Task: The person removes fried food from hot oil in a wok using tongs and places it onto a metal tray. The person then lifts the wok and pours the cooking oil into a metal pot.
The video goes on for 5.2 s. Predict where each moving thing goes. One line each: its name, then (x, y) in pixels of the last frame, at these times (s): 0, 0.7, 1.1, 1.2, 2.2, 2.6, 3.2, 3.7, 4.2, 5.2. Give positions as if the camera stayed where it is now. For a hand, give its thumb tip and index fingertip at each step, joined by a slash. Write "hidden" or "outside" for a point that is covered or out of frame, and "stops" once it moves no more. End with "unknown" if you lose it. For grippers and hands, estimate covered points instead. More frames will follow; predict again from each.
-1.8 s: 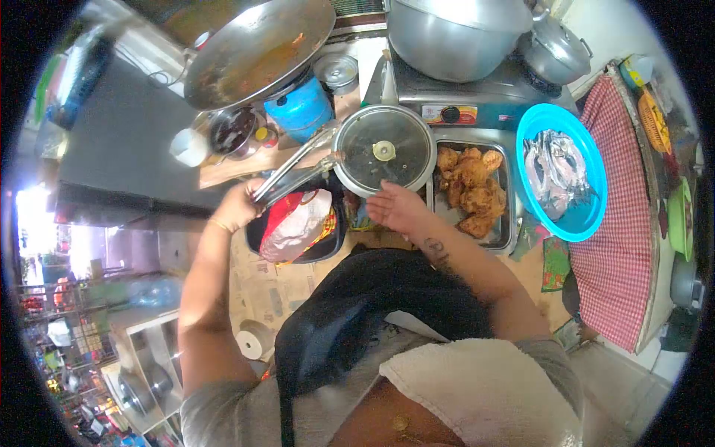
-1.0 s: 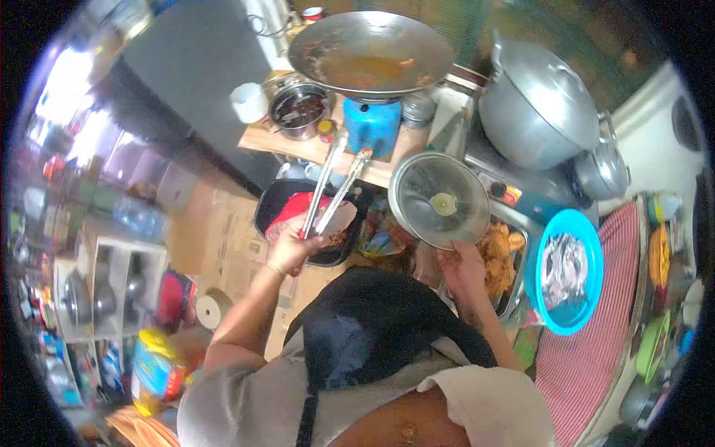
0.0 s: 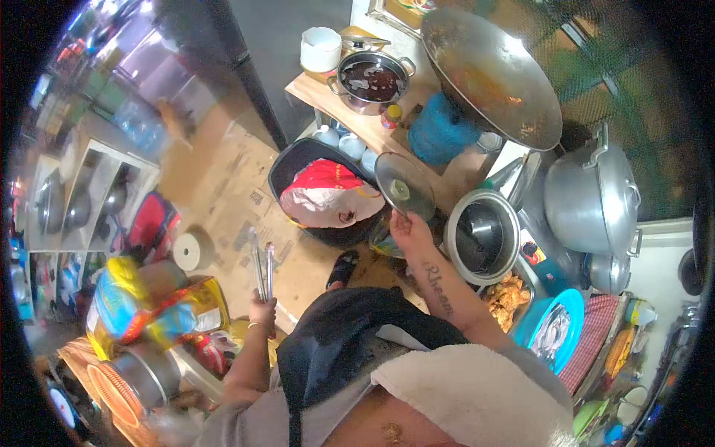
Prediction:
metal tongs: (264, 272) (239, 186) (214, 175) (206, 178) (212, 200) (219, 186) (225, 192) (228, 189) (260, 180) (287, 201)
glass lid with cream knob: (403, 188) (332, 117) (296, 18) (300, 19) (332, 43) stops
metal oil pot with wide rim: (484, 237) (484, 237) (484, 237) (484, 237) (484, 237) (484, 237) (484, 237) (484, 237) (484, 237) (527, 247)
glass saucepan lid with steel rim: (365, 41) (365, 41) (365, 41) (365, 41) (365, 41) (376, 42) (367, 70) (372, 77) stops
left hand: (274, 299)/(266, 292) (252, 225)/(242, 224) (210, 204)/(204, 196) (204, 206)/(200, 199) (204, 225)/(204, 220) (210, 210)/(207, 207) (213, 217)/(211, 211) (214, 214)/(211, 211) (238, 207)/(235, 195) (273, 237)/(269, 229)
right hand: (396, 219)/(396, 216) (351, 160)/(350, 156) (321, 48)/(320, 46) (326, 49)/(325, 48) (383, 45)/(378, 48) (400, 50)/(398, 50) (384, 97)/(382, 99) (371, 103)/(376, 113) (378, 247)/(384, 246) (535, 296)/(539, 292)

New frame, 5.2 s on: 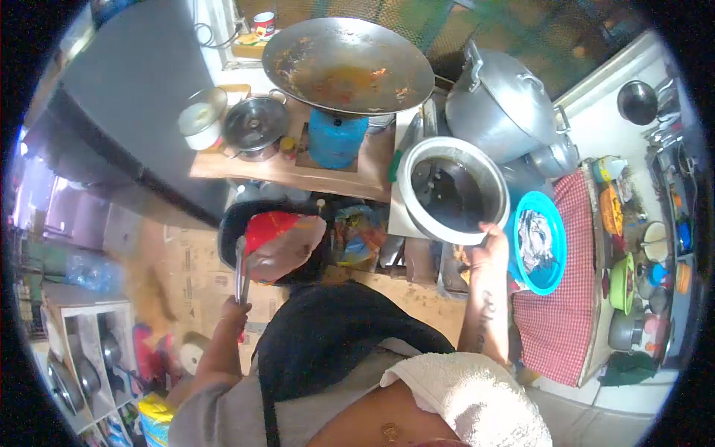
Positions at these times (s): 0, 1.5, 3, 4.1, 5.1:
metal tongs: (242, 272) (224, 279) (229, 277) (232, 280) (235, 300)
metal oil pot with wide rim: (452, 191) (413, 51) (411, 38) (406, 28) outside
left hand: (249, 307)/(243, 302) (237, 312)/(228, 310) (241, 311)/(232, 307) (242, 313)/(231, 309) (246, 332)/(236, 328)
right hand: (483, 227)/(485, 221) (456, 39)/(453, 41) (450, 19)/(451, 14) (439, 6)/(438, 0) outside

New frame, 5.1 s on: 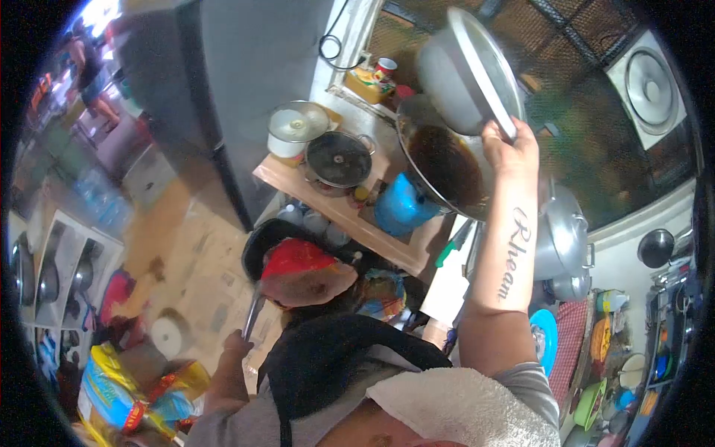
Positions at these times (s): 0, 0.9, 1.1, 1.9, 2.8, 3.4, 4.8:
metal tongs: (252, 313) (239, 269) (255, 217) (237, 262) (249, 248) (370, 269) (421, 306)
glass lid with cream knob: (298, 121) (298, 121) (298, 121) (298, 121) (350, 145) stops
metal oil pot with wide rim: (469, 76) (353, 170) (356, 159) (348, 149) stops
left hand: (252, 346)/(242, 338) (244, 298)/(238, 296) (254, 242)/(258, 251) (241, 285)/(244, 290) (254, 280)/(253, 280) (345, 303)/(351, 280) (395, 335)/(395, 314)
right hand: (509, 116)/(509, 116) (354, 200)/(358, 191) (353, 185)/(361, 181) (305, 131)/(302, 132) (329, 220)/(331, 223) (387, 316)/(390, 315) (453, 372)/(452, 366)

